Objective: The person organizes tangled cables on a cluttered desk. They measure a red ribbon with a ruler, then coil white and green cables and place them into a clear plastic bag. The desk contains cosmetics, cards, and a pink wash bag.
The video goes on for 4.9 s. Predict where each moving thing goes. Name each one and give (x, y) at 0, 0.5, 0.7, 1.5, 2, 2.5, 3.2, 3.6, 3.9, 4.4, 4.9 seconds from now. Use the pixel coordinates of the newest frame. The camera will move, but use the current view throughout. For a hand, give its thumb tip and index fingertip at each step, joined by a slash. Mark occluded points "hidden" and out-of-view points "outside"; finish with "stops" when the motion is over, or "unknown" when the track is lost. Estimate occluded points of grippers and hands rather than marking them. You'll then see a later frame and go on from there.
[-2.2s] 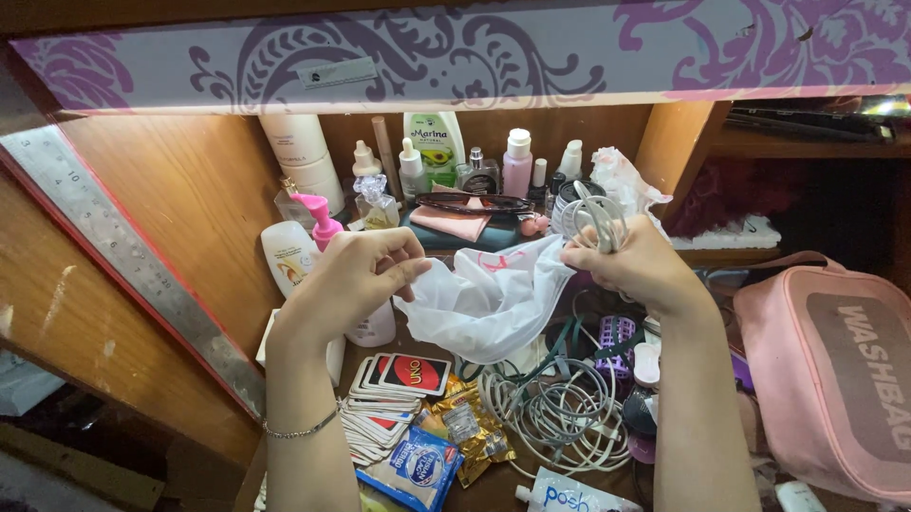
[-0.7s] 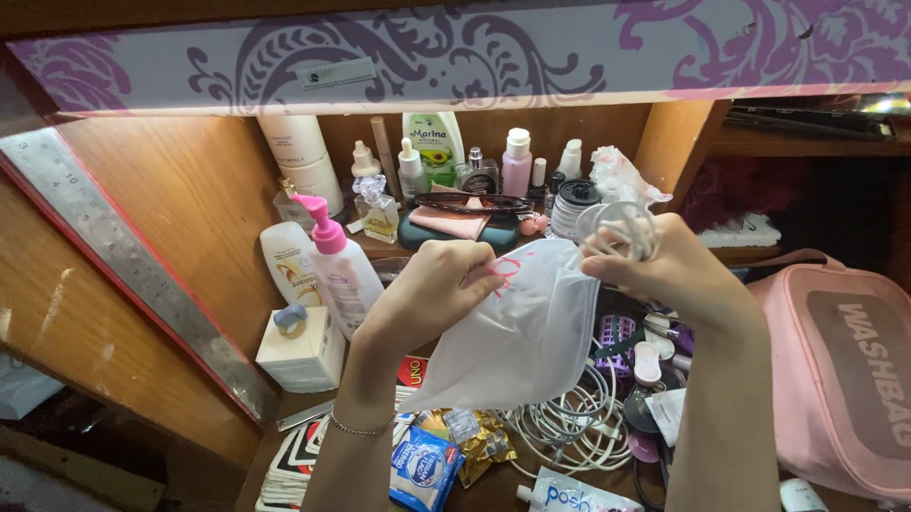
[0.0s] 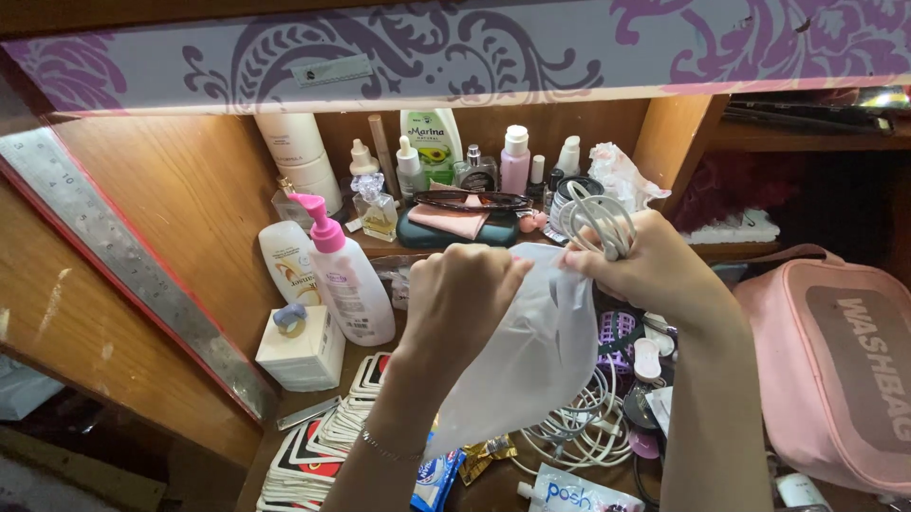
translucent plastic zip bag with red print: (530, 348) (530, 359) (524, 357) (528, 342) (496, 363) (549, 270) (509, 288) (469, 307) (468, 307) (462, 300) (484, 280)
coiled white cable: (598, 225) (586, 231) (599, 225) (645, 230) (592, 256) (678, 184) (687, 197) (642, 239) (649, 246) (631, 243) (703, 205)
left hand: (527, 268)/(511, 276) (537, 276)/(534, 278) (531, 271)/(533, 273) (486, 268)/(488, 270) (534, 278)/(534, 281) (498, 342)/(495, 271) (411, 243)/(407, 251) (369, 184)/(376, 218) (365, 183)/(372, 218) (357, 186)/(369, 216) (352, 187)/(365, 216)
right hand: (572, 257)/(589, 274) (567, 263)/(587, 280) (575, 255)/(588, 273) (605, 263)/(657, 279) (547, 297)/(579, 277) (631, 217)/(648, 226) (633, 241)/(622, 239) (592, 269)/(574, 255) (597, 286)/(608, 282) (582, 291)/(597, 290) (638, 229)/(686, 254)

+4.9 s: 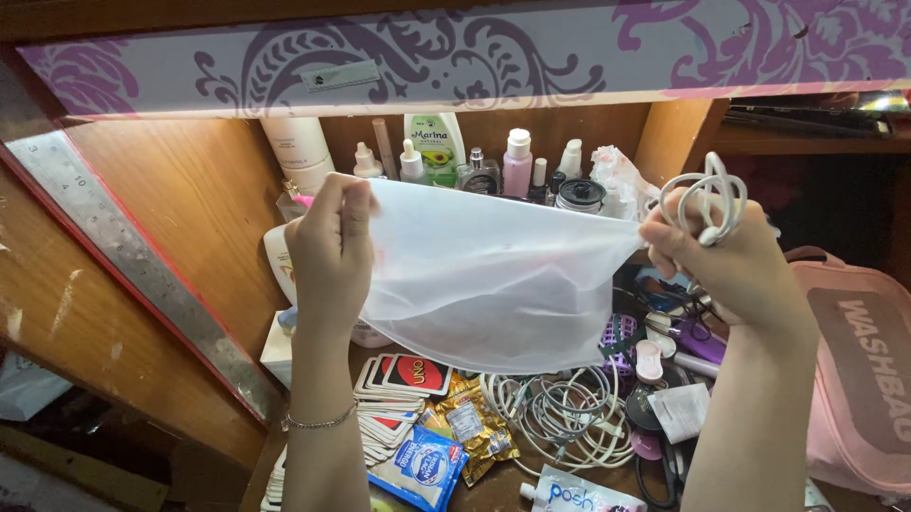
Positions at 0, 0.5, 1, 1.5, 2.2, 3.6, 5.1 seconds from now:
translucent plastic zip bag with red print: (487, 277) (518, 335) (476, 288) (466, 315) (479, 309) (438, 369) (519, 383)
coiled white cable: (703, 203) (647, 214) (630, 229) (628, 228) (638, 220) (593, 497) outside
left hand: (358, 186)/(370, 214) (494, 274)/(491, 261) (450, 210)/(451, 217) (422, 199)/(422, 230) (376, 178)/(385, 214) (394, 405)/(412, 382) (472, 433)/(455, 426)
right hand: (640, 227)/(686, 251) (593, 238)/(638, 261) (579, 263)/(574, 250) (580, 249)/(587, 261) (584, 250)/(645, 257) (543, 505)/(538, 484) outside

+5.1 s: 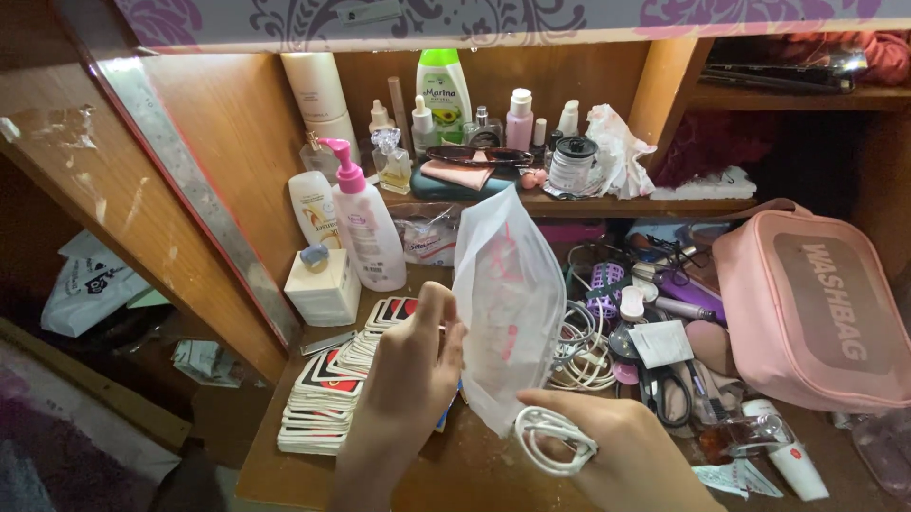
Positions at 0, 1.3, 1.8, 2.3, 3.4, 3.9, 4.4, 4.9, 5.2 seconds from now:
translucent plastic zip bag with red print: (508, 306) (538, 313) (522, 345) (417, 319) (460, 254) (461, 263) stops
coiled white cable: (552, 439) (505, 356) hidden hidden hidden hidden hidden hidden hidden
long off-white charging cable: hidden hidden hidden hidden hidden (580, 353) (571, 348) (629, 259) (722, 219)
left hand: (464, 333)/(450, 324) (470, 374)/(504, 282) (469, 390)/(528, 298) (393, 324)/(431, 249) (482, 276)/(491, 240) (539, 367)/(545, 355) (531, 343)/(531, 339) (528, 337)/(523, 336) (547, 347)/(544, 324)
right hand: (548, 440)/(519, 402) (516, 337)/(516, 339) (490, 374)/(473, 343) (456, 371)/(452, 343) (504, 226)/(491, 206) (611, 343)/(594, 340) (601, 348)/(596, 343) (655, 310)/(657, 306) (753, 268)/(753, 265)

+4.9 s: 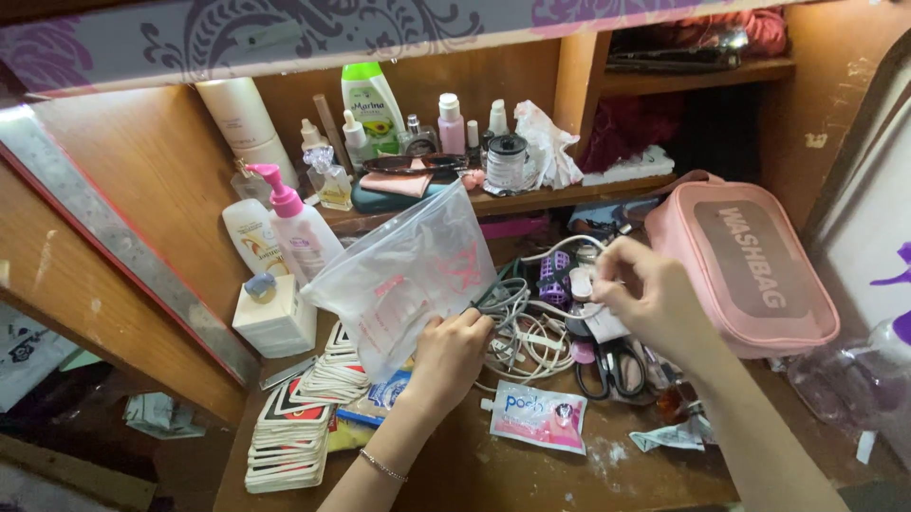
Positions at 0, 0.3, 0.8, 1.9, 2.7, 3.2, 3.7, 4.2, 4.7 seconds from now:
long off-white charging cable: (569, 249) (640, 202) (726, 192) (526, 239) (560, 236) (829, 186) (789, 149) (577, 292) (523, 358)
left hand: (491, 337)/(486, 336) (508, 343)/(502, 321) (556, 266)/(561, 246) (532, 169)/(553, 158) (558, 301)/(559, 254) (530, 284)/(545, 264) (551, 262)/(567, 224) (536, 302)/(580, 285) (468, 211)/(520, 200)
right hand: (599, 293)/(601, 289) (674, 243)/(672, 240) (796, 256)/(812, 253) (570, 264)/(555, 260) (583, 212)/(569, 224) (776, 106)/(723, 125) (718, 121)/(671, 185) (468, 421)/(499, 468) (480, 458)/(482, 456)

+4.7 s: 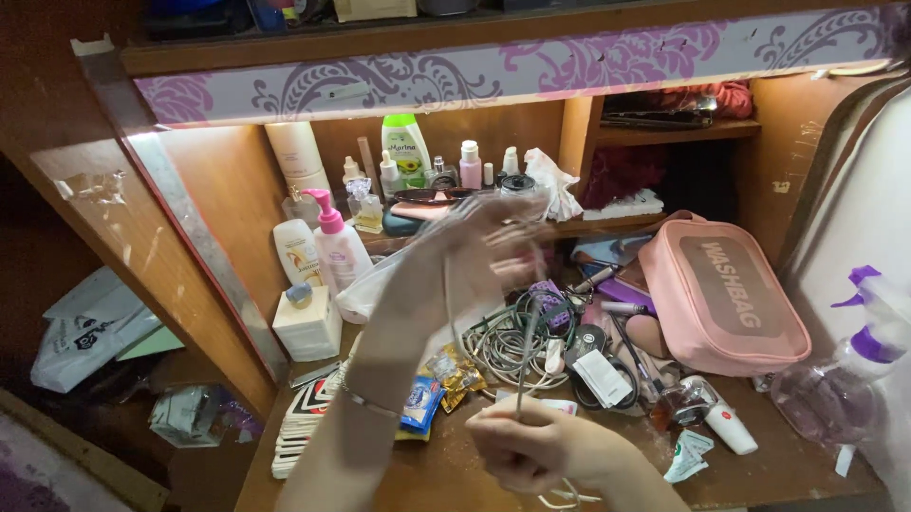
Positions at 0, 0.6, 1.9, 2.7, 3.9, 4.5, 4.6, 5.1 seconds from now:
translucent plastic zip bag with red print: (373, 287) (373, 287) (373, 287) (373, 287) (373, 287) (373, 287) (408, 229) (415, 270)
long off-white charging cable: (520, 334) (409, 322) (469, 322) (459, 230) (499, 203) (499, 180) (514, 181) (513, 181)
left hand: (482, 213)/(518, 207) (210, 251)/(198, 308) (446, 239)/(441, 281) (417, 238)/(413, 270) (507, 258)/(499, 245) (478, 234)/(485, 230) (441, 222)/(451, 212) (367, 256)/(399, 259)
right hand: (484, 425)/(485, 430) (583, 356)/(608, 387) (446, 377)/(459, 401) (495, 230)/(508, 256) (514, 153)/(490, 171) (482, 158)/(480, 162) (508, 149)/(504, 156) (524, 139)/(514, 168)

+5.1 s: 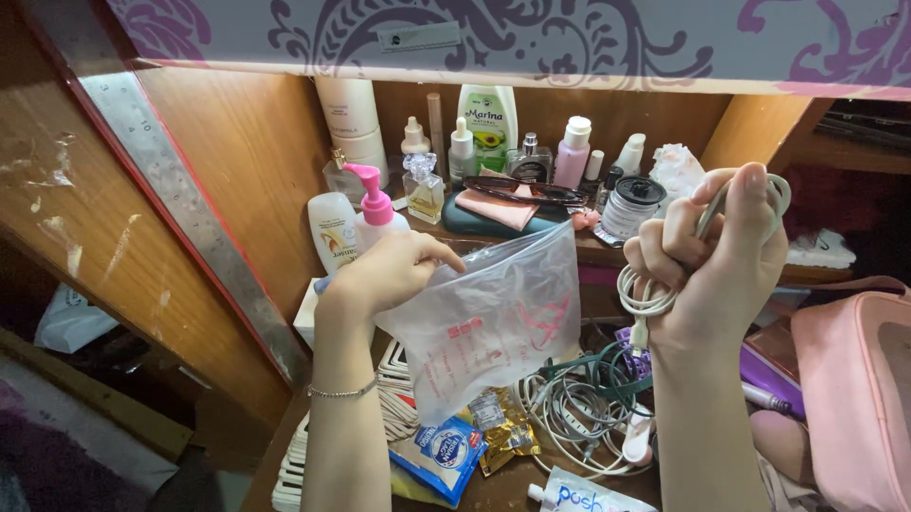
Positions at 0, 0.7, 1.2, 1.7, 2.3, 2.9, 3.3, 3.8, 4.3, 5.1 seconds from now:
translucent plastic zip bag with red print: (487, 320) (486, 358) (510, 356) (524, 337) (515, 367) (501, 342) (477, 323) (475, 323) (471, 314) (496, 326)
long off-white charging cable: (697, 242) (536, 297) (496, 353) hidden hidden hidden hidden (428, 318) (428, 313) hidden
left hand: (421, 266)/(462, 273) (482, 311)/(502, 305) (489, 321)/(534, 306) (476, 301)/(527, 296) (481, 300)/(533, 305) (454, 319)/(462, 310) (410, 277)/(415, 283) (392, 272)/(398, 278) (400, 275)/(397, 263) (494, 309)/(494, 277)
right hand: (755, 175)/(701, 214) (511, 320)/(531, 329) (503, 354)/(505, 344) (494, 373)/(462, 342) (461, 356)/(463, 351) (459, 328)/(468, 343) (492, 309)/(492, 317) (542, 299)/(539, 296) (565, 271)/(552, 249) (655, 399)/(647, 355)

